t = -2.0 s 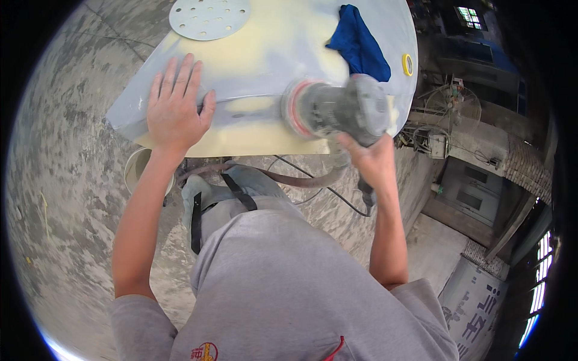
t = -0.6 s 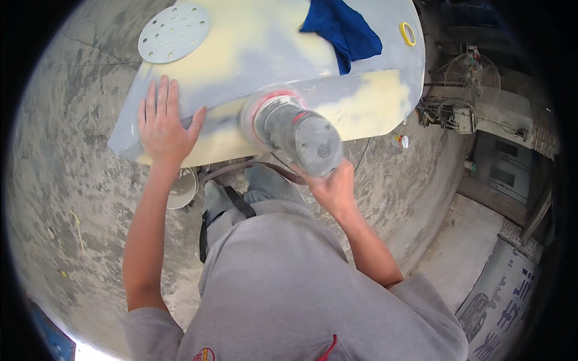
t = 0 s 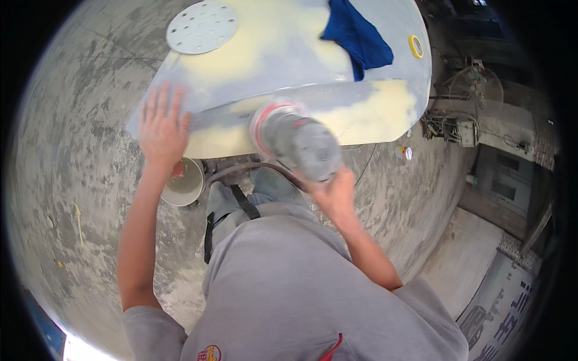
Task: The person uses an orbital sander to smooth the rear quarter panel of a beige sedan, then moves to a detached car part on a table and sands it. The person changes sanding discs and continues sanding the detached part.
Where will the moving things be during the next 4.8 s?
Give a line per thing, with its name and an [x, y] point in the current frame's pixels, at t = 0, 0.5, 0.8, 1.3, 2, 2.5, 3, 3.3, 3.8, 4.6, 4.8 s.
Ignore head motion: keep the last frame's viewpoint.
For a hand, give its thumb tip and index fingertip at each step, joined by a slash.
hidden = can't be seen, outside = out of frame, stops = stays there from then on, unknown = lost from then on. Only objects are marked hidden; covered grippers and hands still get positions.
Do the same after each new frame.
grey orbital sander: [298, 140] [299, 136] [261, 161] [198, 186] [200, 182] [262, 175] [333, 156] [324, 154] [339, 139] [376, 144] [361, 144]
left hand: [185, 111]/[178, 85] [163, 127]/[128, 119] [212, 177]/[194, 158] [214, 222]/[174, 187] [221, 220]/[186, 180] [285, 207]/[250, 160] [355, 186]/[335, 139] [344, 182]/[323, 138] [353, 160]/[342, 131] [389, 168]/[379, 129] [375, 172]/[361, 128]
right hand: [299, 173]/[317, 151] [300, 171]/[314, 155] [273, 193]/[282, 168] [228, 209]/[228, 179] [235, 213]/[236, 186] [276, 211]/[281, 189] [329, 194]/[336, 176] [324, 192]/[328, 181] [333, 176]/[344, 162] [369, 177]/[368, 164] [353, 181]/[353, 164]

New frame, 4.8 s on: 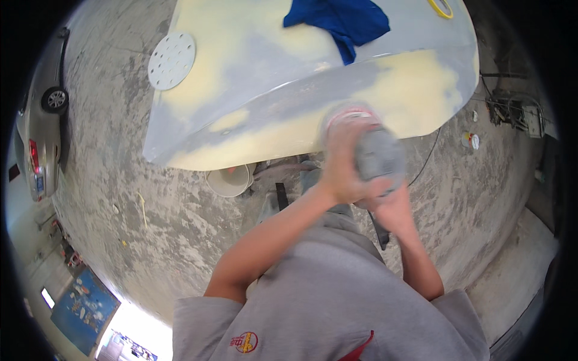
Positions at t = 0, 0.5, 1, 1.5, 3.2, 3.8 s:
grey orbital sander: [368, 147] [205, 223] [182, 293] [143, 309] [20, 181] [32, 110]
ribbed dust hose: [278, 164] [278, 164] [259, 198] [242, 227] [118, 103] [124, 96]
left hand: [382, 185]/[366, 127] [197, 237]/[198, 222] [196, 301]/[174, 284] [140, 318]/[134, 307] [19, 184]/[20, 179] [30, 110]/[32, 107]
right hand: [360, 193]/[364, 171] [226, 247]/[229, 230] [201, 307]/[198, 289] [190, 270]/[188, 261] [78, 149]/[78, 144] [82, 111]/[86, 110]

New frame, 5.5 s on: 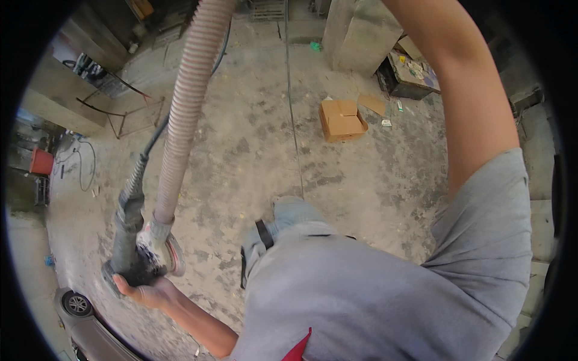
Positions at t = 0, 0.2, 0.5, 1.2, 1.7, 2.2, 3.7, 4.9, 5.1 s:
grey orbital sander: [137, 257] [128, 185] [147, 99] [275, 32] [322, 94] [333, 109] [323, 85] stops
ribbed dust hose: hidden [192, 72] [242, 54] [288, 114] stops
left hand: [114, 279]/[116, 257] [101, 193]/[109, 183] [130, 87]/[136, 91] [284, 28]/[287, 11] [266, 66]/[266, 59] [228, 71]/[224, 71] [208, 58]/[196, 75] [140, 238]/[148, 240] [115, 257]/[123, 260]

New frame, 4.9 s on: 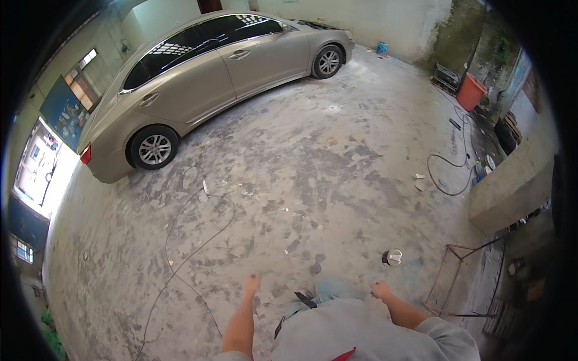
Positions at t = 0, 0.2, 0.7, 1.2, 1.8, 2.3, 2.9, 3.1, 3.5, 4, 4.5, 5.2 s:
white power strip with extension cord: [205, 187] [205, 187] [205, 187] [205, 187] [205, 187] [216, 195] [224, 232] [255, 261] [297, 320] [432, 360] outside outside
grey and purple perforated sanding disc: hidden hidden hidden hidden [218, 207] [240, 214] [252, 236] [285, 256] [297, 288] [314, 331] outside outside
left hand: [261, 276]/[256, 278] [258, 229]/[253, 232] [232, 304]/[236, 310] [202, 255]/[207, 259] [247, 227]/[251, 225] [256, 226]/[259, 224] [274, 234]/[277, 230] [303, 250]/[305, 246] [386, 330]/[379, 325] outside unknown
right hand: [369, 284]/[372, 291] [353, 261]/[356, 267] [292, 182]/[299, 185] [218, 178]/[224, 177] [200, 198]/[201, 194] [209, 215]/[210, 212] [234, 233]/[235, 232] [248, 261]/[249, 260] [359, 327]/[358, 329] outside [305, 357]/[304, 349] [375, 352]/[373, 344]

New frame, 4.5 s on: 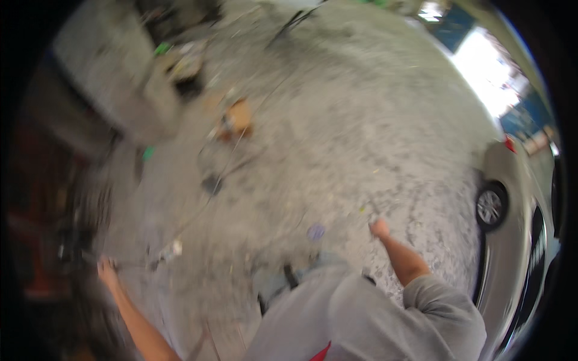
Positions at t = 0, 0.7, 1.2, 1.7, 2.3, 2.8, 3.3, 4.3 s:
white power strip with extension cord: [172, 250] [187, 247] hidden hidden hidden hidden hidden hidden
left hand: [104, 256]/[104, 256] [158, 222]/[162, 225] [165, 217]/[167, 221] [210, 191]/[207, 194] [337, 147]/[331, 145] [376, 132]/[371, 132] [393, 98]/[388, 98] [373, 46]/[369, 47]
right hand: [367, 225]/[373, 230] [338, 282]/[345, 284] [350, 302]/[354, 306] [355, 280]/[357, 287] [386, 229]/[384, 236] [405, 210]/[402, 216] [416, 164]/[415, 169] [405, 75]/[404, 75]

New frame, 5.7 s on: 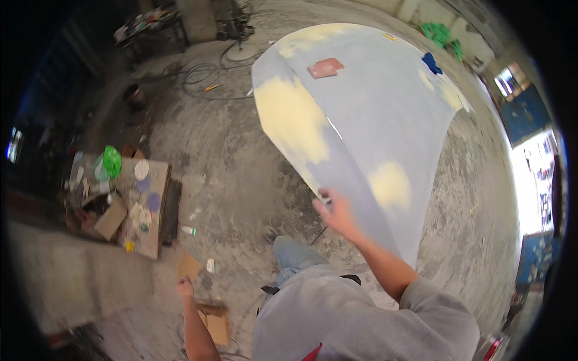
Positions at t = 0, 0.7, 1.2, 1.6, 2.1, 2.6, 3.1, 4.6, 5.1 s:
worn pink sandpaper sheet with yellow back: [322, 70] [327, 84] [286, 50] [215, 26] [170, 34] [152, 31] [149, 23] outside hidden
red sandpaper sheet with yellow back: [332, 64] [338, 73] [302, 45] [226, 19] [181, 21] [160, 16] [158, 19] outside hidden
left hand: [189, 277]/[191, 280] [174, 217]/[175, 222] [213, 62]/[214, 65] [214, 29]/[213, 31] [168, 40]/[169, 35] [150, 36]/[150, 33] [147, 25]/[148, 26] [150, 50]/[148, 53] [154, 48]/[152, 52]
right hand: [316, 202]/[321, 192] [328, 81]/[352, 69] [299, 44]/[308, 50] [233, 18]/[231, 21] [186, 26]/[181, 24] [161, 21]/[159, 20] [162, 18]/[162, 18] outside/[229, 1] [179, 21]/[181, 22]

